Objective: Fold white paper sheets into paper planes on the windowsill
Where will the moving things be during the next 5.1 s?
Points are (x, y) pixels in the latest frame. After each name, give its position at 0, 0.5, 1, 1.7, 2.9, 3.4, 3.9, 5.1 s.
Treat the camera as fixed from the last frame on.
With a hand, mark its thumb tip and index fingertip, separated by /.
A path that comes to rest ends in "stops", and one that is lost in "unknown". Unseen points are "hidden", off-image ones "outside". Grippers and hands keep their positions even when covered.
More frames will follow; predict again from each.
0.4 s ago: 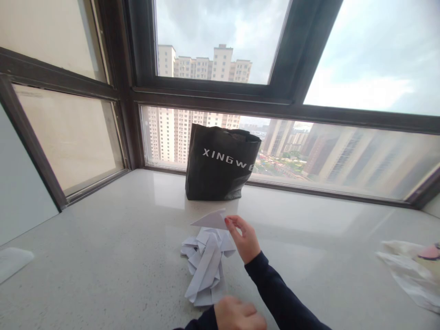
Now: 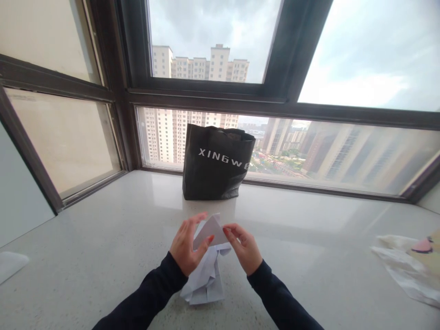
triangular white folded paper planes: (209, 231) (184, 214) (182, 211) (190, 212) (212, 230) (213, 239) (219, 240) (219, 233)
left hand: (207, 238)/(207, 222) (185, 225)/(181, 216) (191, 232)/(191, 217) (188, 231)/(192, 217) (207, 241)/(208, 231) (213, 250)/(214, 234) (210, 248)/(216, 238) (208, 241)/(205, 225)
right hand: (226, 231)/(221, 232) (222, 236)/(219, 229) (222, 238)/(225, 230) (247, 231)/(243, 218) (226, 234)/(226, 234) (222, 241)/(221, 244) (223, 238)/(229, 221) (224, 235)/(226, 244)

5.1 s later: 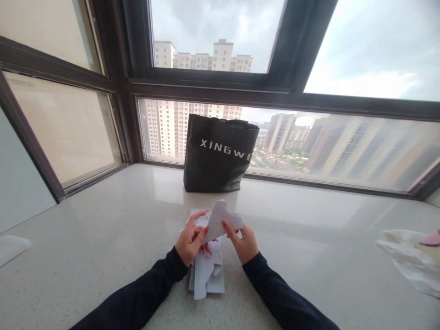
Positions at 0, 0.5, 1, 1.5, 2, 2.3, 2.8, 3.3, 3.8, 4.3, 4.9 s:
triangular white folded paper planes: (221, 220) (220, 216) (195, 202) (199, 204) (207, 213) (198, 204) (221, 220) stops
left hand: (209, 229)/(206, 215) (207, 237)/(219, 230) (199, 226)/(202, 219) (198, 224)/(205, 222) (205, 226)/(202, 231) (196, 224)/(197, 226) (212, 233)/(210, 237) (213, 234)/(207, 241) (206, 237)/(217, 226) (204, 229)/(203, 211) (209, 234)/(212, 224)
right hand: (225, 224)/(227, 233) (225, 224)/(224, 233) (219, 232)/(226, 245) (229, 228)/(221, 225) (225, 234)/(224, 221) (213, 239)/(213, 236) (219, 232)/(217, 242) (223, 227)/(221, 238) (217, 231)/(221, 249) (217, 229)/(222, 244) (216, 230)/(223, 243)

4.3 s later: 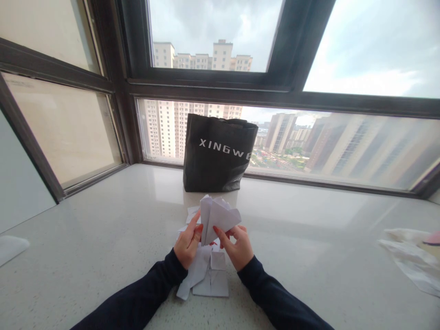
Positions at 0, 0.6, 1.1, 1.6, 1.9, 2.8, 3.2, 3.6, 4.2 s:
triangular white folded paper planes: (218, 217) (219, 218) (218, 218) (209, 218) (191, 205) (215, 229) (218, 240) (237, 218) (250, 212)
left hand: (202, 228)/(202, 211) (207, 233)/(211, 223) (208, 234)/(211, 224) (204, 230)/(205, 228) (190, 216)/(190, 220) (212, 237)/(211, 238) (211, 237)/(207, 249) (206, 234)/(213, 228) (195, 221)/(201, 239)
right hand: (215, 228)/(221, 243) (214, 229)/(222, 242) (221, 224)/(226, 231) (224, 224)/(221, 230) (225, 224)/(229, 217) (219, 228)/(224, 208) (213, 244)/(212, 243) (236, 215)/(237, 223) (255, 206)/(264, 195)

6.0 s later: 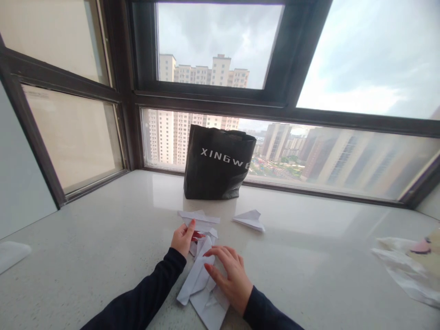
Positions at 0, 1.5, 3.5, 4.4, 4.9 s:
long white folded paper planes: (199, 218) (219, 234) hidden (199, 220) (203, 222)
left hand: (198, 221)/(199, 228) (210, 234)/(212, 236) unknown
right hand: (208, 266)/(205, 258) (232, 240)/(235, 237) (230, 246)/(226, 239) (226, 262)/(214, 254) (230, 259)/(218, 250)

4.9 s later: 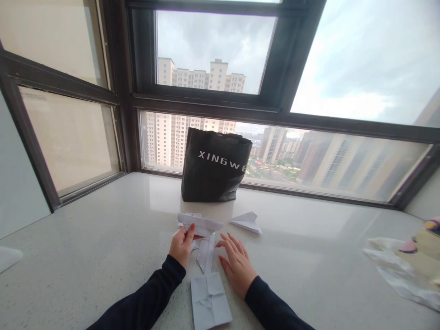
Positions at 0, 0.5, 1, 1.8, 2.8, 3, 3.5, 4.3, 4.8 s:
long white folded paper planes: (200, 225) (203, 227) (196, 223) (199, 226) (219, 246) (219, 246) (217, 249) (211, 244) (217, 251)
left hand: (197, 228)/(198, 229) (198, 230)/(201, 233) (193, 227)/(195, 228) (197, 226)/(198, 231) (212, 246)/(219, 253) (214, 250)/(219, 257) (217, 253)/(221, 261) (200, 253)/(209, 224) (213, 250)/(212, 250)
right hand: (227, 262)/(215, 252) (228, 259)/(224, 249) (225, 244)/(231, 249) (231, 246)/(229, 236) (234, 247)/(227, 228) (233, 249)/(225, 230) (228, 251)/(218, 232) (224, 247)/(225, 250) (222, 250)/(224, 255)

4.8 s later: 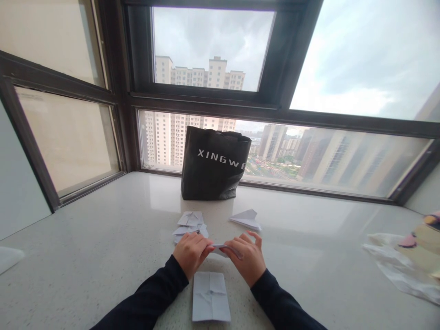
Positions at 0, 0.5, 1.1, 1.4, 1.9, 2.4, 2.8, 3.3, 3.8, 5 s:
long white folded paper planes: (217, 248) (217, 250) (251, 239) (248, 234) stops
square white folded paper: (210, 295) (210, 295) (210, 295) (210, 295) (210, 295) (210, 295) (211, 296) (216, 267) (222, 259) (222, 258)
small white folded paper: (187, 233) (187, 233) (187, 233) (187, 233) (187, 233) (187, 233) (194, 236) (197, 234) (195, 237) (211, 238)
left hand: (213, 247)/(212, 247) (211, 246)/(213, 248) (213, 250)/(218, 243) (214, 253)/(219, 248) (211, 254)/(214, 261) (200, 242)/(206, 229) (193, 247)/(201, 231) (195, 245)/(198, 229) (191, 237)/(189, 223) (205, 235)/(202, 235)
right hand: (222, 247)/(224, 252) (223, 249)/(225, 252) (261, 238)/(265, 242) (259, 234)/(262, 237) (258, 236)/(265, 232) (256, 231)/(267, 231) (206, 309)/(209, 266) (225, 256)/(220, 269) (232, 249)/(226, 258) (233, 253)/(229, 254)

